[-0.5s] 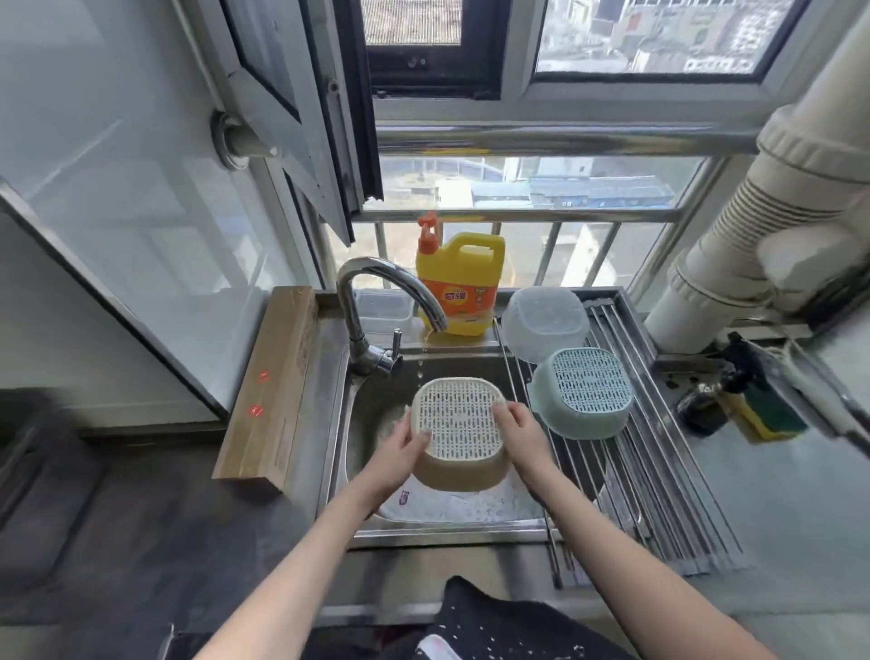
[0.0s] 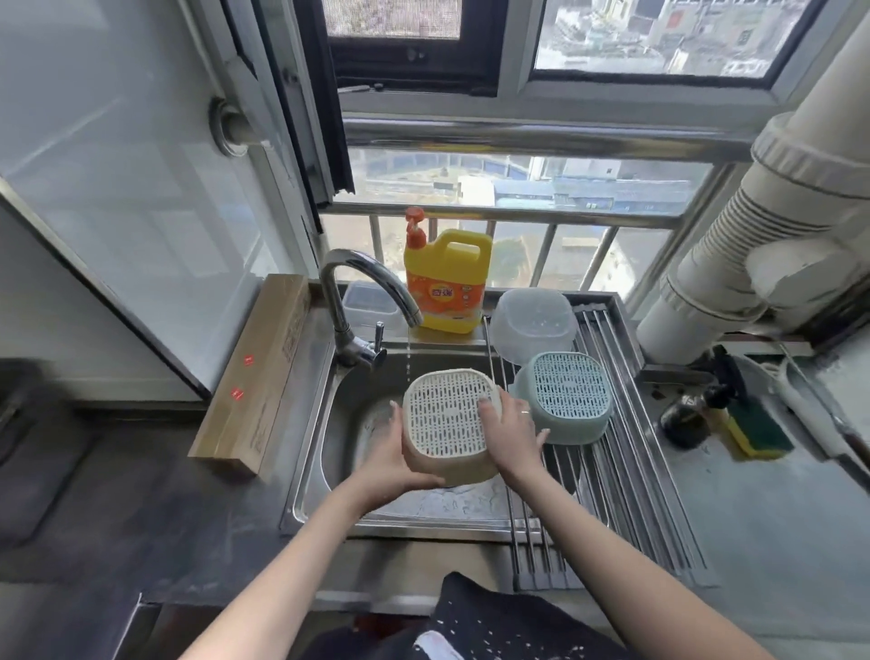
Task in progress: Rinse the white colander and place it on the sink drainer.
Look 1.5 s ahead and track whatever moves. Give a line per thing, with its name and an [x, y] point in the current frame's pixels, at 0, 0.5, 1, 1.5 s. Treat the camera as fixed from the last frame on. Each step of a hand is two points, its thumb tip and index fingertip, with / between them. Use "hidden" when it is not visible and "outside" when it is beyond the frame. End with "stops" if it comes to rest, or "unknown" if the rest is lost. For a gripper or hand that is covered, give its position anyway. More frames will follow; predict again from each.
white plastic colander: [453, 423] [541, 470] [584, 493] [576, 493]
left hand: [445, 483]/[394, 400] [528, 521]/[521, 440] [582, 547]/[544, 459] [573, 546]/[536, 448]
right hand: [485, 394]/[492, 388] [573, 455]/[581, 445] [618, 474]/[620, 458] [605, 477]/[614, 451]

